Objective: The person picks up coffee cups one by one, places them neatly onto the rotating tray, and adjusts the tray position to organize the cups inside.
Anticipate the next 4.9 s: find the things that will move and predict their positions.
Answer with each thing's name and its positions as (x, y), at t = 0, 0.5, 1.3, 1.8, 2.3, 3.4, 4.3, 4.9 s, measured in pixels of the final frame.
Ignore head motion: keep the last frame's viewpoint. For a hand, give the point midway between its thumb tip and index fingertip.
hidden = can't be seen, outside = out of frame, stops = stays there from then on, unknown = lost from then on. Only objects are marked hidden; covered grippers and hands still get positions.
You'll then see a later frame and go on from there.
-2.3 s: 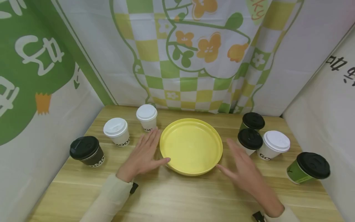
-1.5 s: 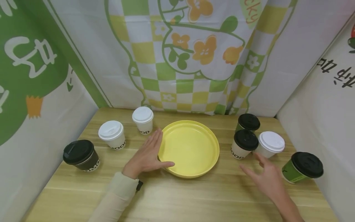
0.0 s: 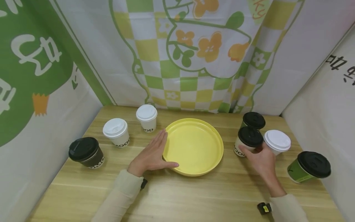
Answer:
white cup with black lid: (248, 142) (239, 132) (200, 134) (182, 139) (175, 144) stops
right hand: (239, 144) (231, 134) (193, 138) (176, 141) (169, 146) (171, 148) (226, 136) (239, 137)

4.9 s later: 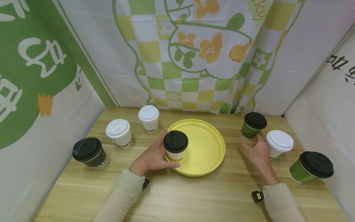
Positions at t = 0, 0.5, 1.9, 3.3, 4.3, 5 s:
small green cup with black lid: (253, 125) (253, 126) (251, 123) (226, 125) (201, 146) (199, 154)
right hand: (240, 137) (243, 133) (243, 124) (217, 127) (195, 149) (193, 155)

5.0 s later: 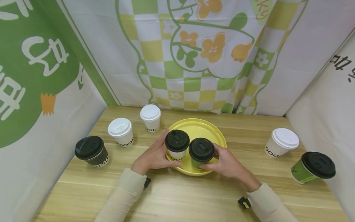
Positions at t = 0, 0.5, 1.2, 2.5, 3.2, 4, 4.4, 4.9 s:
white cup with black lid: (177, 145) (177, 145) (177, 145) (175, 138) (175, 131) (181, 124) (186, 122) (188, 122)
small green cup with black lid: (201, 154) (200, 155) (199, 155) (191, 155) (185, 152) (177, 145) (176, 140) (175, 138)
right hand: (194, 155) (193, 156) (197, 156) (262, 168) (302, 187) (309, 177) (304, 171) (299, 170)

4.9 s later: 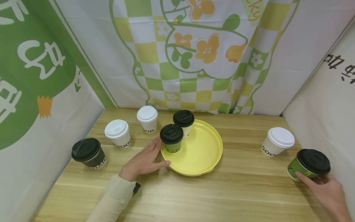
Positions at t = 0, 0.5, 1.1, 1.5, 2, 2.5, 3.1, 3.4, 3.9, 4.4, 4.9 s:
large green cup with black lid: (308, 165) (301, 163) (274, 156) (255, 149) (230, 143) (205, 143) (191, 152) (189, 153) (187, 155) stops
right hand: (296, 169) (290, 166) (264, 160) (246, 153) (222, 149) (198, 150) (185, 156) (183, 157) (182, 158) (180, 158) (192, 154)

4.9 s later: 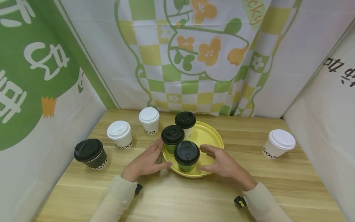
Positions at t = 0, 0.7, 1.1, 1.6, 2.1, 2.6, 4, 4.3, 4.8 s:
white cup with black lid: (186, 124) (186, 124) (187, 124) (191, 124) (193, 124) (200, 125) stops
small green cup with black lid: (172, 139) (172, 139) (173, 136) (174, 133) (175, 130) (179, 126) (182, 125) stops
large green cup with black lid: (187, 157) (187, 157) (185, 155) (181, 153) (179, 152) (174, 147) (173, 143) stops
white cup with white lid: (278, 144) (278, 144) (278, 144) (278, 144) (278, 144) (281, 144) (268, 139) (257, 136) (241, 134)
right hand: (193, 156) (240, 155) (259, 160) (274, 158) (274, 153) (271, 150) (257, 140) (248, 137) (233, 136)

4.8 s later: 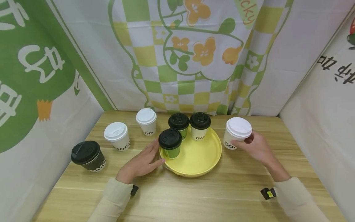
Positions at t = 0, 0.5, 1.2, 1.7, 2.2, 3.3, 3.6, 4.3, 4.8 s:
white cup with white lid: (237, 133) (223, 134) (216, 137) (214, 139) stops
right hand: (229, 135) (215, 135) (210, 138) (208, 140) (207, 141) (210, 141) (212, 145) unknown

